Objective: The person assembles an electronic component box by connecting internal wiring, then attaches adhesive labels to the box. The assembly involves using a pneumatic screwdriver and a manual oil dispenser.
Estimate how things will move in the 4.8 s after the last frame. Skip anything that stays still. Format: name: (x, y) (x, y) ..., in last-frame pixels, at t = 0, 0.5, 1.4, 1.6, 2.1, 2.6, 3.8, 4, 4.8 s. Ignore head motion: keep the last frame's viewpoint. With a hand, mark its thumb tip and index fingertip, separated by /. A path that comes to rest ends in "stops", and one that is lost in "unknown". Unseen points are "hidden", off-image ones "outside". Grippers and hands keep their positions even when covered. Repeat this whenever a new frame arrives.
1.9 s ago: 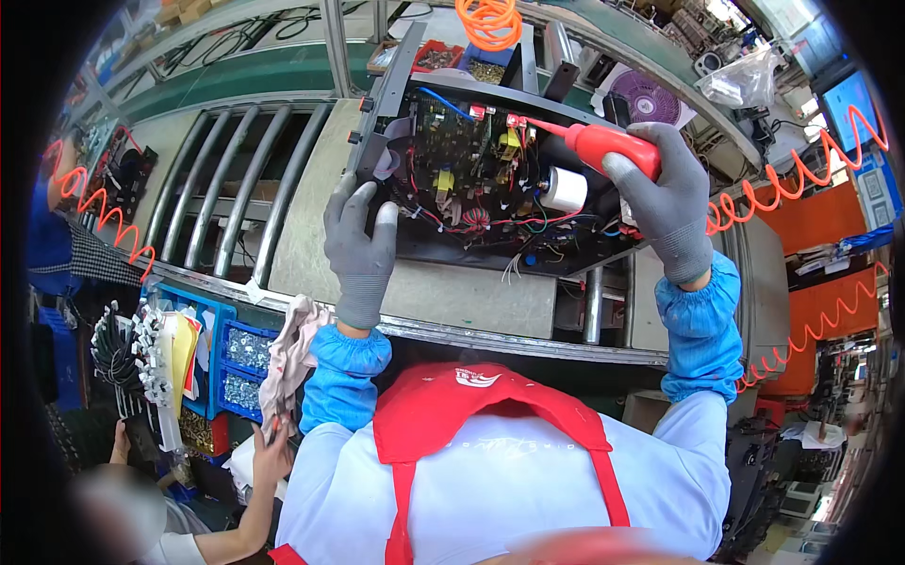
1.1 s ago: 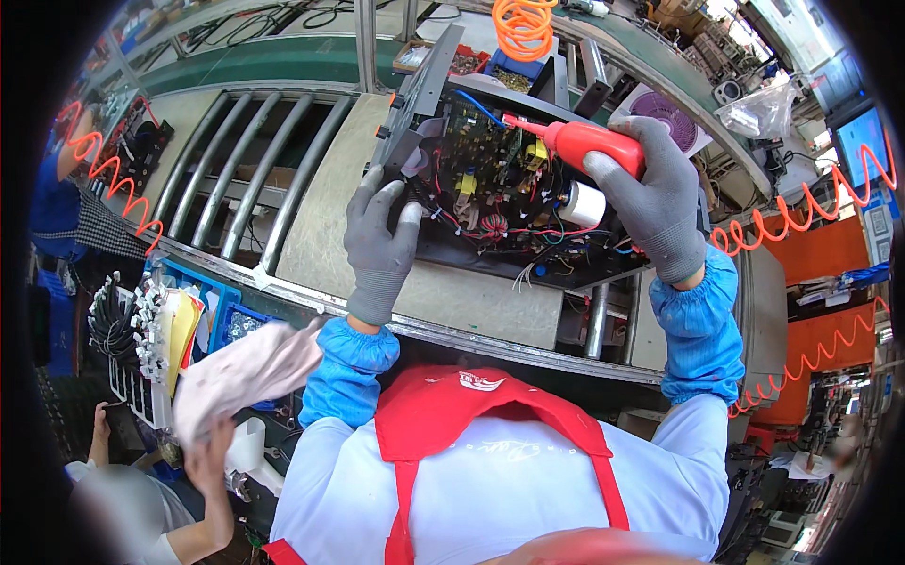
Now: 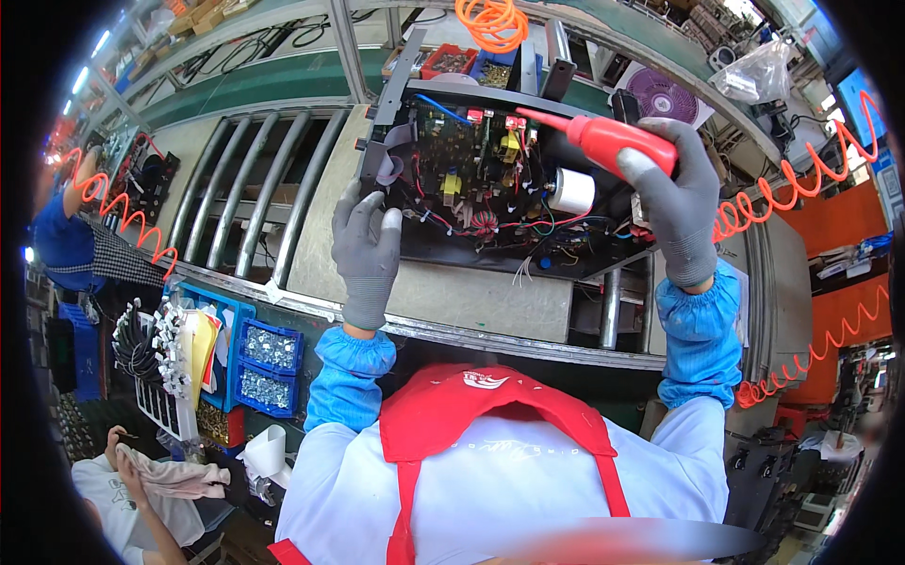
red squeeze bottle: (619, 145) (592, 143) (609, 208) (603, 203) (599, 197) (591, 203) (584, 210) stops
right hand: (631, 150)/(647, 127) (598, 156)/(612, 124) (620, 218)/(629, 202) (611, 211)/(620, 198) (606, 205)/(612, 192) (599, 209)/(604, 198) (585, 220)/(597, 206) stops

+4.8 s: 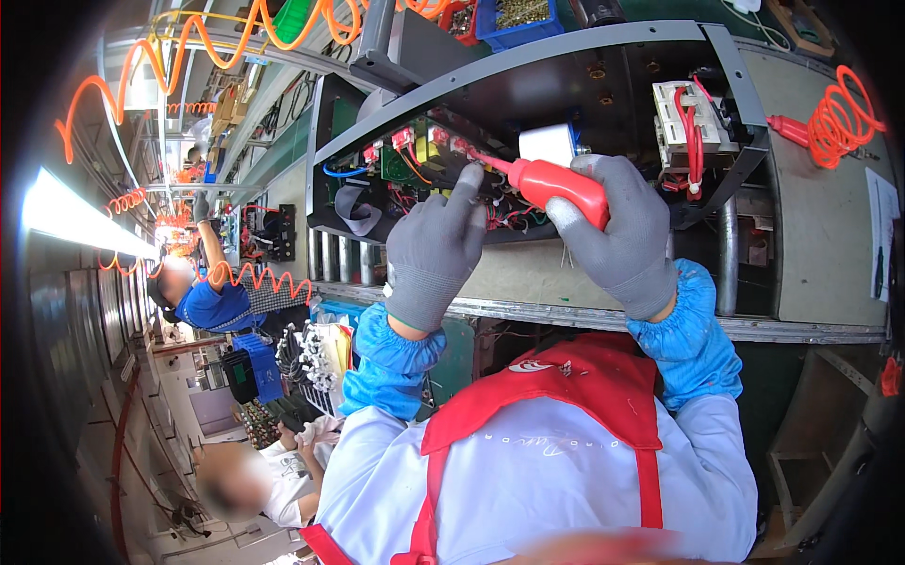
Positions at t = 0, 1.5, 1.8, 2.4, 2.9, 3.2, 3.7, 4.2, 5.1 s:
red squeeze bottle: (557, 189) (541, 249) (534, 273) (544, 305) (404, 336) (402, 303) (414, 284) (357, 323) (357, 302)
left hand: (478, 211)/(473, 170) (481, 212)/(473, 168) (480, 212)/(475, 168) (505, 248)/(509, 233) (506, 284)/(538, 266) (498, 238)/(526, 233) (510, 229)/(535, 225) (451, 266)/(487, 260) (427, 267)/(454, 244)
right hand: (555, 206)/(579, 172) (541, 231)/(563, 196) (536, 236)/(557, 200) (616, 262)/(639, 231) (518, 271)/(530, 249) (510, 247)/(523, 223) (515, 238)/(527, 217) (466, 277)/(472, 251) (447, 268)/(449, 238)

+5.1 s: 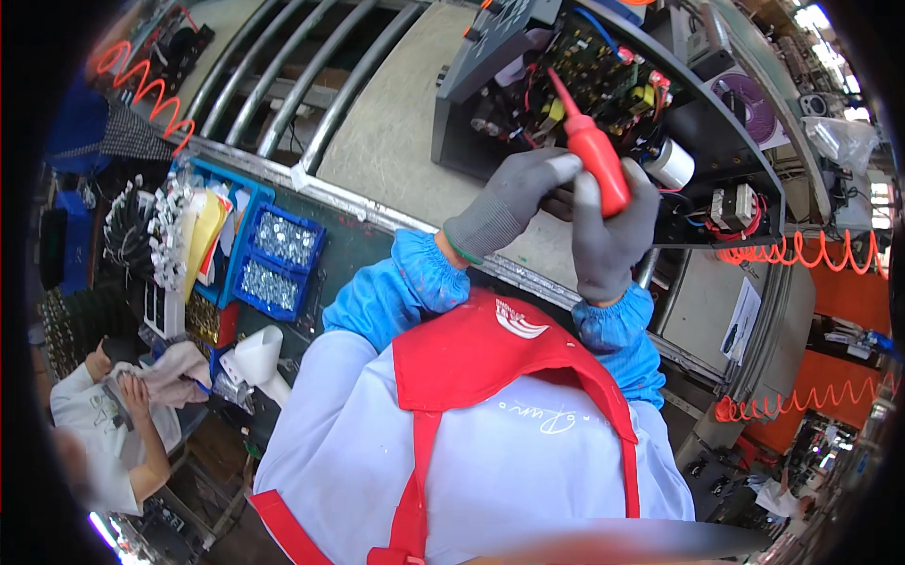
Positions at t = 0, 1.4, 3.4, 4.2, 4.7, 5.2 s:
red squeeze bottle: (597, 161) (713, 326) (707, 322) stops
grey metal electronics box: (615, 120) (615, 120) (661, 156) (641, 122) (596, 123) (636, 169)
left hand: (572, 169)/(588, 166) (574, 257)/(565, 249) (679, 275)/(652, 207) (576, 86)/(563, 95) (480, 98)/(490, 91) (557, 123)/(565, 119)
right hand: (583, 182)/(619, 163) (693, 317)/(699, 319) (752, 159)/(726, 129) (725, 133)/(713, 112) (676, 131)/(654, 111) (712, 195)/(707, 174)

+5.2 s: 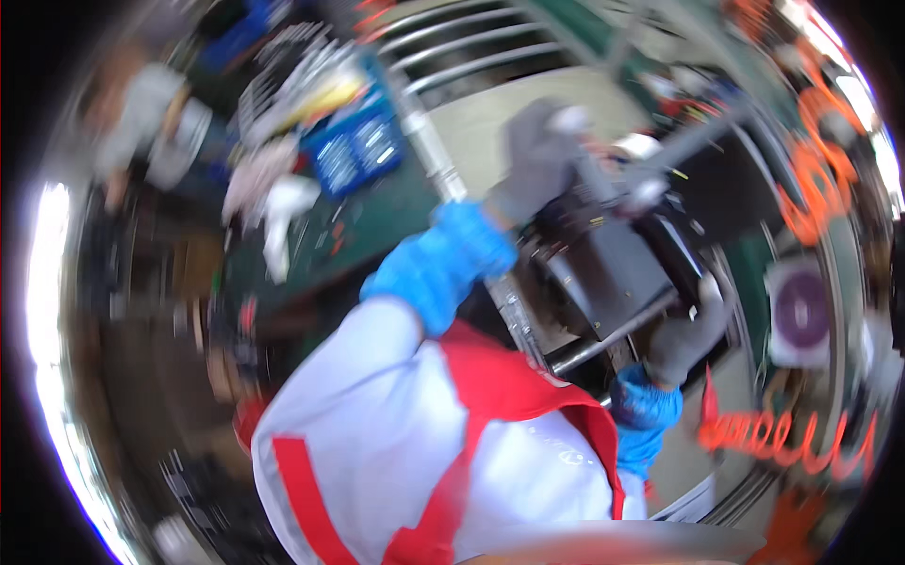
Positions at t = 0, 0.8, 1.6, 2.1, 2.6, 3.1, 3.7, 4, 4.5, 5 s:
grey metal electronics box: (636, 219) (586, 215) stops
short white label strip: hidden (279, 253) (280, 261) (288, 270) (290, 262) (291, 264) (276, 264) stops
metal tweezers: hidden (306, 241) (327, 240) (312, 211) (320, 269) (328, 269) (341, 231) (507, 230) (598, 202) (610, 194)
small sticker label: hidden hidden hidden hidden hidden hidden (302, 207) (485, 185) (592, 153) (607, 146)
left hand: (570, 123)/(582, 130) (301, 259)/(297, 255) (283, 259)/(276, 251) (294, 290)/(292, 284) (304, 295)/(298, 274) (305, 298)/(300, 275) (284, 251)/(284, 240) (366, 174)/(386, 158) (560, 137)/(572, 130) (535, 133)/(559, 90)
right hand: (703, 283)/(709, 268) (490, 327)/(492, 315) (301, 249)/(307, 250) (285, 217)/(289, 216) (298, 266)/(302, 269) (308, 270)/(311, 270) (316, 240)/(318, 231) (464, 251)/(485, 228) (564, 223)/(588, 201) (580, 218)/(603, 198)

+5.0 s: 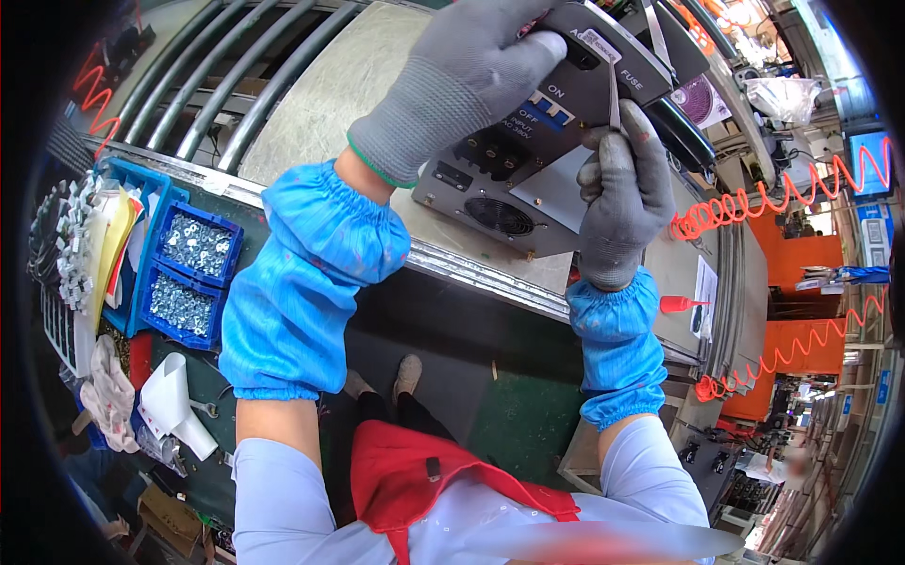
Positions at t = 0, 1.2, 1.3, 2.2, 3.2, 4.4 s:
metal tweezers: (615, 99) (629, 94) (646, 100) (308, 379) hidden (166, 420)
small sticker label: (600, 45) (620, 50) hidden hidden hidden hidden
sheet of silver labels: (158, 446) (158, 446) (158, 446) (156, 446) (171, 426) (169, 438)
left hand: (557, 53)/outside (627, 28)/(594, 13) (635, 41)/(591, 14) (172, 437)/(179, 430) (139, 437)/(122, 416) (133, 423)/(144, 400)
right hand: (610, 141)/(620, 107) (631, 136)/(638, 110) (639, 144)/(649, 119) (314, 397)/(316, 397) (227, 438)/(206, 408) (169, 416)/(158, 409)

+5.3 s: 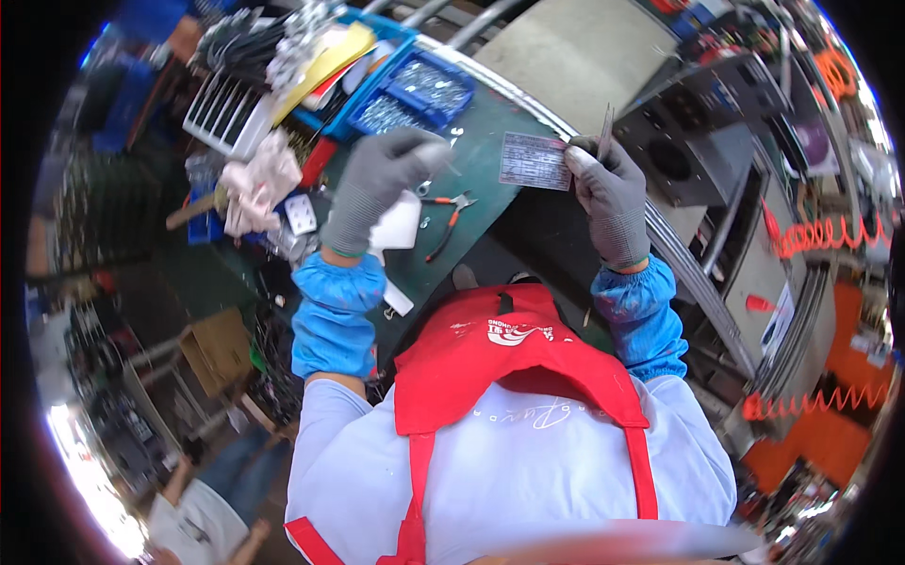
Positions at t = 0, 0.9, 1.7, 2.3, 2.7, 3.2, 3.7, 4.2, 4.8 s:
metal tweezers: (605, 133) (779, 190) (810, 131) (811, 130) (810, 129) (789, 186) (700, 198) (552, 225) hidden
silver rating label: (536, 161) (748, 170) (783, 102) (786, 104) (785, 103) (791, 107) (779, 102) hidden hidden
left hand: (438, 153)/(441, 151) (743, 155)/(737, 150) (778, 95)/(769, 88) (783, 97)/(772, 90) (779, 93)/(769, 91) (773, 89)/(783, 85) (739, 176)/(737, 172) (502, 267)/(493, 263) (413, 280)/(403, 273)
right hand: (576, 151)/(567, 149) (767, 182)/(782, 182) (794, 115)/(811, 127) (796, 117)/(815, 127) (795, 116)/(813, 126) (782, 177)/(783, 176) (745, 206)/(746, 196) (577, 235)/(557, 226) (479, 216)/(475, 189)

